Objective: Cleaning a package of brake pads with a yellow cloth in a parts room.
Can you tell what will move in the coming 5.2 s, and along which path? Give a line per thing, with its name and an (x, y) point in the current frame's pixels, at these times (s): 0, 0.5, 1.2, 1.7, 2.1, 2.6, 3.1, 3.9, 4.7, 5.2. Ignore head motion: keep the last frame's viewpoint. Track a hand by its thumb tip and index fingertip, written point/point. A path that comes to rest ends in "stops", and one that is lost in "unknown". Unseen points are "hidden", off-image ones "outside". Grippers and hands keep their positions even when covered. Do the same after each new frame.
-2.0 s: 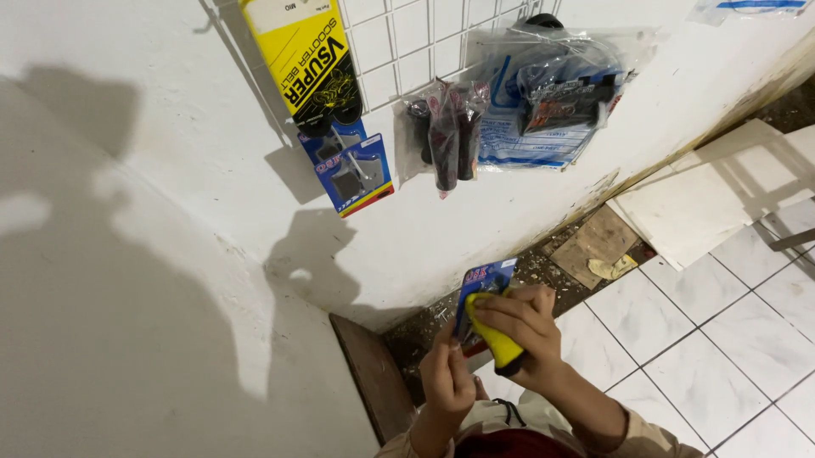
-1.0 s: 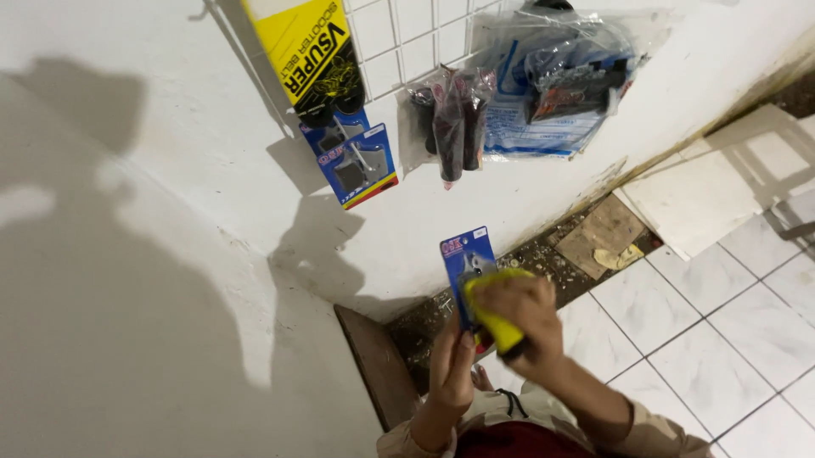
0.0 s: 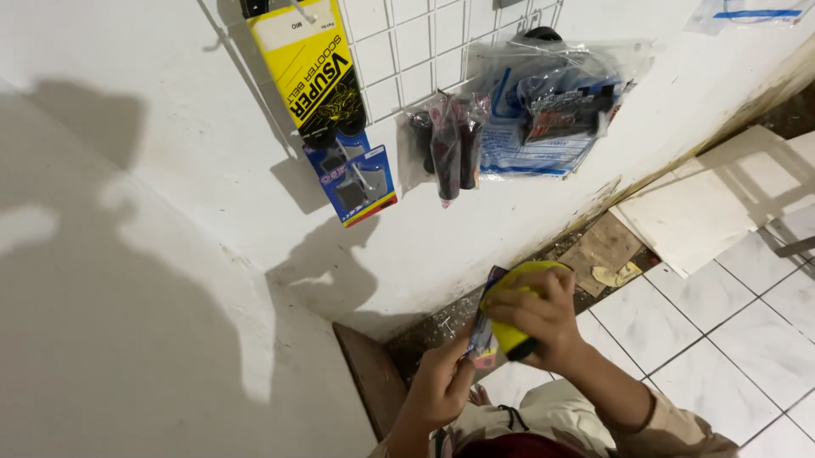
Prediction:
blue brake pad package: (485, 318) (489, 302) (478, 299) (477, 301) (468, 304) (454, 300) (462, 302) (464, 308) (467, 318) (471, 318)
yellow cloth with black edge: (520, 307) (504, 335) (502, 333) (497, 335) (503, 317) (491, 314) (495, 337) (524, 308) (531, 329) (536, 325)
left hand: (468, 359)/(478, 317) (462, 361)/(463, 319) (469, 353)/(466, 316) (456, 346)/(456, 309) (456, 349)/(455, 316) (449, 356)/(451, 335) (454, 348)/(458, 331) (451, 352)/(443, 315) (434, 348)/(445, 311) (439, 347)/(449, 310)
right hand: (488, 334)/(490, 309) (485, 369)/(472, 351) (472, 351)/(476, 329) (469, 353)/(472, 331) (479, 319)/(481, 306) (482, 325)/(473, 306) (504, 340)/(487, 313) (500, 323)/(504, 297) (509, 350)/(507, 328) (514, 331)/(515, 316)

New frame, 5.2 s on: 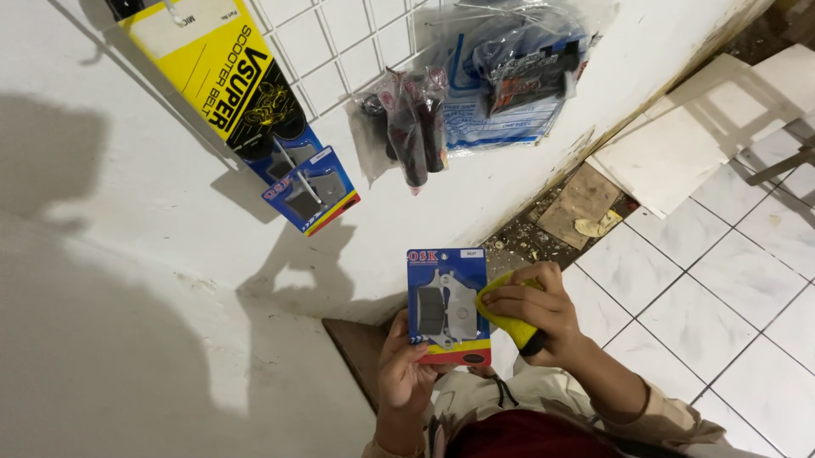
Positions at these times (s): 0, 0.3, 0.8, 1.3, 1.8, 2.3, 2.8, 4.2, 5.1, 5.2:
blue brake pad package: (448, 307) (448, 306) (446, 305) (439, 295) (441, 291) (446, 284) (444, 287) (439, 281) (420, 276) (418, 277)
yellow cloth with black edge: (513, 310) (513, 309) (510, 309) (562, 272) (513, 271) (461, 313) (462, 318) (480, 312) (473, 331) (472, 336)
left hand: (418, 343)/(425, 302) (418, 343)/(425, 302) (419, 343)/(421, 303) (420, 339)/(414, 300) (433, 337)/(427, 298) (431, 337)/(428, 297) (430, 338)/(428, 302) (445, 335)/(440, 307) (435, 333)/(418, 295) (439, 336)/(412, 288)
right hand: (491, 319)/(491, 304) (497, 317)/(492, 304) (499, 317)/(490, 304) (573, 278)/(573, 248) (512, 288)/(508, 249) (433, 349)/(432, 322) (439, 348)/(435, 321) (486, 313)/(463, 286) (477, 330)/(461, 304) (475, 335)/(460, 309)

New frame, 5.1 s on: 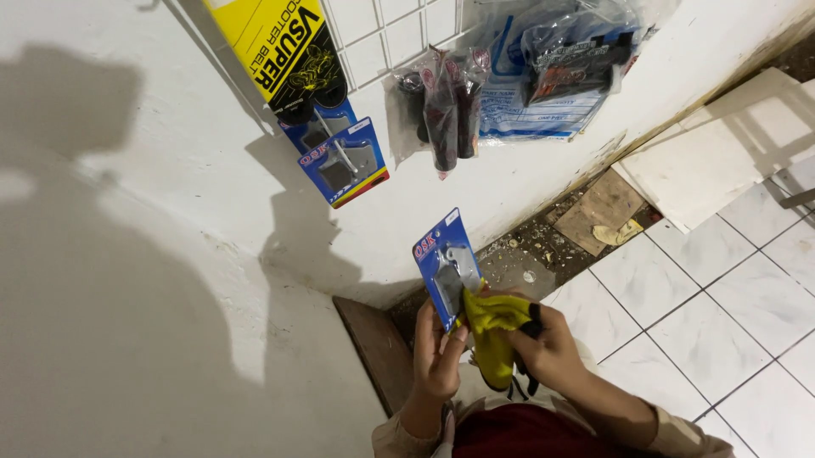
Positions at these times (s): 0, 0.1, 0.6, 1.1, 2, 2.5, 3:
blue brake pad package: (450, 270) (448, 271) (477, 275) (482, 276) (470, 273) (453, 273) (437, 280)
left hand: (460, 328)/(446, 288) (464, 332)/(441, 281) (467, 331)/(466, 290) (473, 329)/(471, 286) (466, 329)/(460, 286) (441, 306)/(442, 289) (449, 321)/(437, 299)
right hand: (502, 330)/(488, 302) (499, 335)/(486, 307) (491, 316)/(485, 287) (480, 349)/(477, 310) (489, 335)/(479, 308) (502, 336)/(479, 302) (483, 322)/(479, 295)

